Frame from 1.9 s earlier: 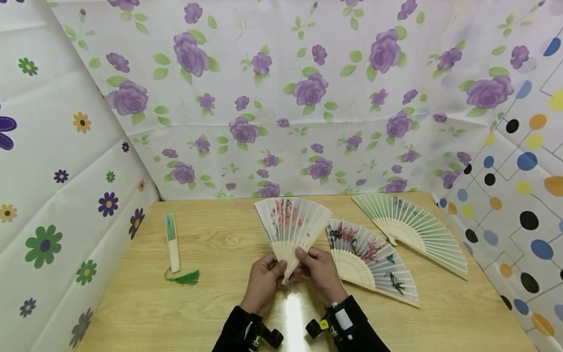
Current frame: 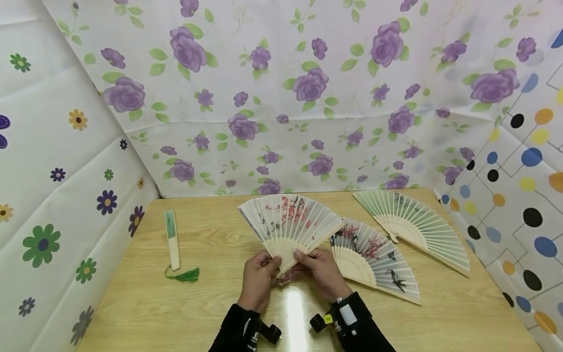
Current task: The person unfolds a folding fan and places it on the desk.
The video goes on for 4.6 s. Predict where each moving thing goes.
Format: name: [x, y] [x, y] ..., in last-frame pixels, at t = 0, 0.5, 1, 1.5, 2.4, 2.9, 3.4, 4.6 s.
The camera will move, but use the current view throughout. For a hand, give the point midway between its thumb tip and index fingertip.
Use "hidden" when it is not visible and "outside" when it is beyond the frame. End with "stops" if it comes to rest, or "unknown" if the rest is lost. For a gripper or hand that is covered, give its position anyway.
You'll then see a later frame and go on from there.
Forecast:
white folding fan with red blossoms and pink tassel: [289, 227] [287, 224] [287, 223] [285, 222] [282, 221] [278, 219] [280, 220] [274, 222]
left hand: [279, 254] [278, 253] [276, 251] [274, 251] [272, 249] [268, 247] [271, 250] [258, 256]

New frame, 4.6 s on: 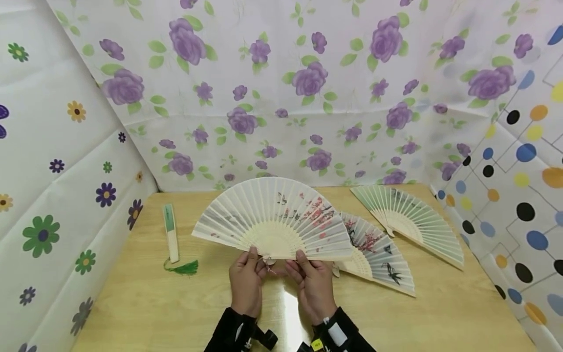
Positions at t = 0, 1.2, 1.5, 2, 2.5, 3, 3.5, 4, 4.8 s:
white folding fan with red blossoms and pink tassel: [273, 215] [294, 292] [294, 295] [291, 301] [282, 297] stops
green folding fan with green tassel: [171, 233] [171, 233] [171, 233] [171, 233] [171, 233] [169, 227] [185, 230] [259, 212] [286, 214]
left hand: [257, 249] [263, 303] [262, 309] [261, 319] [223, 282] [176, 245] [185, 258] [245, 244] [281, 244]
right hand: [293, 250] [325, 320] [324, 324] [315, 338] [308, 335] [262, 230] [246, 232] [247, 219] [278, 222]

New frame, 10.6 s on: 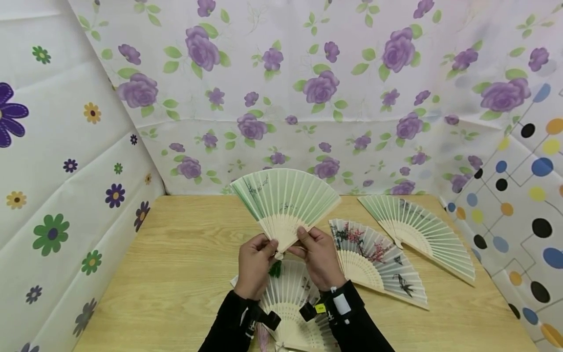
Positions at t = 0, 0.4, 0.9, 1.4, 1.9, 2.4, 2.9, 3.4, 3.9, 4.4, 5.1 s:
green folding fan with green tassel: [284, 205] [285, 206] [281, 202] [277, 201] [278, 201] [275, 198] [275, 197] [273, 197] [268, 196] [269, 195] [264, 193]
left hand: [277, 238] [276, 238] [272, 236] [269, 233] [269, 233] [266, 231] [266, 229] [263, 229] [257, 227] [258, 227] [254, 225]

